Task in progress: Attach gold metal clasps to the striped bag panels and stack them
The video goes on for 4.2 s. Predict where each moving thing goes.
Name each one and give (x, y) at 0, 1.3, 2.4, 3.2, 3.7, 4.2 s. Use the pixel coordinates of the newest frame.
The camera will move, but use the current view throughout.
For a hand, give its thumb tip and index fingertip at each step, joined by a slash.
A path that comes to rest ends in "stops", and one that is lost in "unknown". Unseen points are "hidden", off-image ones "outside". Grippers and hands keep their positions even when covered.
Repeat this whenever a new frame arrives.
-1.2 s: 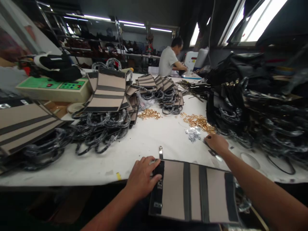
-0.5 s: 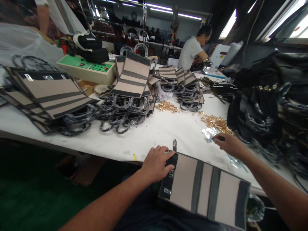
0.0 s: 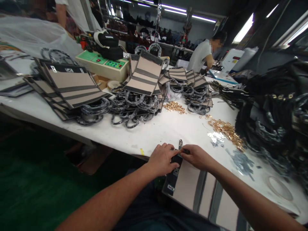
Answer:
beige and black striped bag panel: (207, 194) (211, 196) (211, 190) (210, 190) (210, 190) (211, 185)
dark-handled metal hand tool: hidden hidden (200, 153) (189, 143) (198, 147) (198, 146)
left hand: (178, 166)/(182, 151) (179, 156)/(175, 158) (179, 155)/(177, 153) unknown
right hand: (182, 154)/(181, 156) (185, 156)/(183, 155) (213, 142)/(211, 151) (178, 138)/(182, 150) (199, 137)/(197, 150) (194, 138)/(194, 150)

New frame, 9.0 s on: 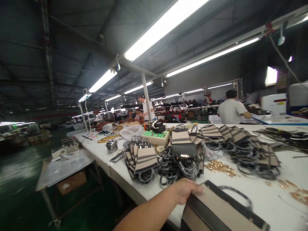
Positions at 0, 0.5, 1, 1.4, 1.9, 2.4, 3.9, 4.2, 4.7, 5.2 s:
beige and black striped bag panel: (219, 212) outside outside outside outside outside outside outside outside outside
left hand: (204, 189)/(201, 190) outside/(215, 227) outside outside outside/(258, 228) outside outside outside outside outside

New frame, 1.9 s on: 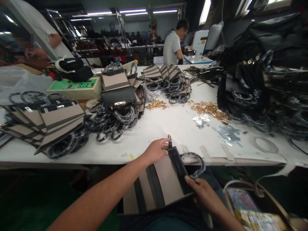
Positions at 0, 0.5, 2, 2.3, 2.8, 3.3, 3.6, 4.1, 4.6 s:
beige and black striped bag panel: (155, 184) (155, 183) (154, 176) (154, 177) (153, 181) (153, 179) (153, 178) (150, 177) (147, 171)
left hand: (167, 154)/(171, 141) (166, 153)/(168, 152) (170, 163)/(172, 150) (171, 164)/(171, 151) (175, 167)/(172, 151) (174, 166)/(171, 151) (173, 165)/(171, 151) (172, 165)/(171, 151) (168, 162)/(169, 149)
right hand: (185, 177)/(190, 194) (179, 160)/(174, 153) (178, 157)/(172, 149) (178, 158)/(172, 149) (181, 163)/(173, 150) (180, 163)/(174, 150) (180, 163)/(174, 150) (180, 161)/(176, 149) (199, 124)/(199, 124)

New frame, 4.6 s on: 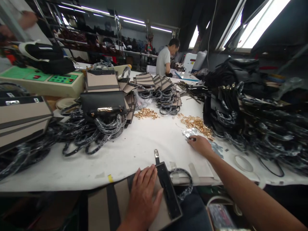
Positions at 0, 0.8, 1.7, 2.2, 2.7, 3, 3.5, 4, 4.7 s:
beige and black striped bag panel: (130, 202) (130, 195) (131, 214) (131, 215) (133, 214) (137, 213) (137, 213) (136, 218) (136, 214)
dark-handled metal hand tool: (193, 139) (210, 150) (186, 161) (166, 167) (176, 160) (172, 164) (166, 163) (165, 166) (160, 170)
small silver backing plate: hidden hidden (175, 166) (159, 173) (162, 173) (162, 172) hidden hidden hidden
left hand: (157, 187)/(159, 170) (156, 185)/(159, 168) (159, 192)/(159, 171) (157, 189)/(158, 171) (159, 175)/(160, 174) (159, 173)/(160, 174) (157, 173)/(159, 171) (157, 170)/(153, 173) (157, 172)/(153, 174)
right hand: (190, 141)/(189, 140) (206, 145)/(206, 144) (180, 165)/(177, 166) (163, 172)/(159, 174) (164, 162)/(169, 166) (179, 140)/(180, 150) (157, 157)/(162, 170) (153, 159)/(160, 174) (156, 160)/(162, 175)

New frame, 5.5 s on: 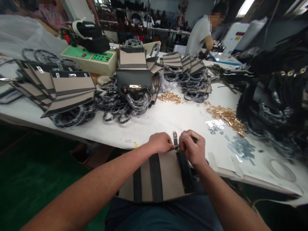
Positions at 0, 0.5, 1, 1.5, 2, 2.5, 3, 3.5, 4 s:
beige and black striped bag panel: (154, 176) (157, 172) (155, 172) (156, 171) (156, 170) (152, 167) (149, 169) (152, 169) (147, 167)
dark-handled metal hand tool: (190, 142) (190, 147) hidden hidden hidden (224, 161) hidden hidden hidden
left hand: (174, 146)/(170, 148) (175, 143)/(174, 142) (184, 200)/(186, 167) (181, 197)/(185, 170) (180, 196)/(185, 169) (180, 189)/(186, 167) (180, 192)/(184, 167) (181, 193)/(184, 168) (175, 186)/(185, 166)
right hand: (183, 131)/(187, 145) (184, 152)/(184, 144) (183, 152)/(185, 145) (183, 152)/(185, 145) (184, 152)/(186, 144) (208, 158)/(209, 160) (185, 164)/(187, 166) (186, 164)/(187, 167) (184, 160)/(186, 164)

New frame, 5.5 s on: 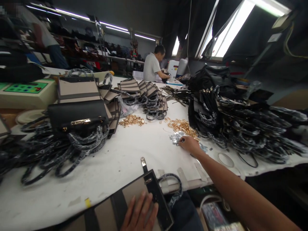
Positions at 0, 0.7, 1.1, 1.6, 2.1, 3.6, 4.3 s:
beige and black striped bag panel: hidden (114, 222) outside outside outside outside outside
dark-handled metal hand tool: hidden hidden (199, 165) (169, 196) hidden (196, 204) (171, 185)
square silver lock backing plate: hidden (177, 143) (178, 155) (158, 209) (157, 205) (157, 205) (159, 198)
right hand: (180, 143)/(179, 142) (181, 145)/(180, 144) (182, 153)/(181, 155) (162, 205)/(162, 208) (159, 201)/(157, 203) (181, 196)/(185, 201) (177, 160)/(177, 171)

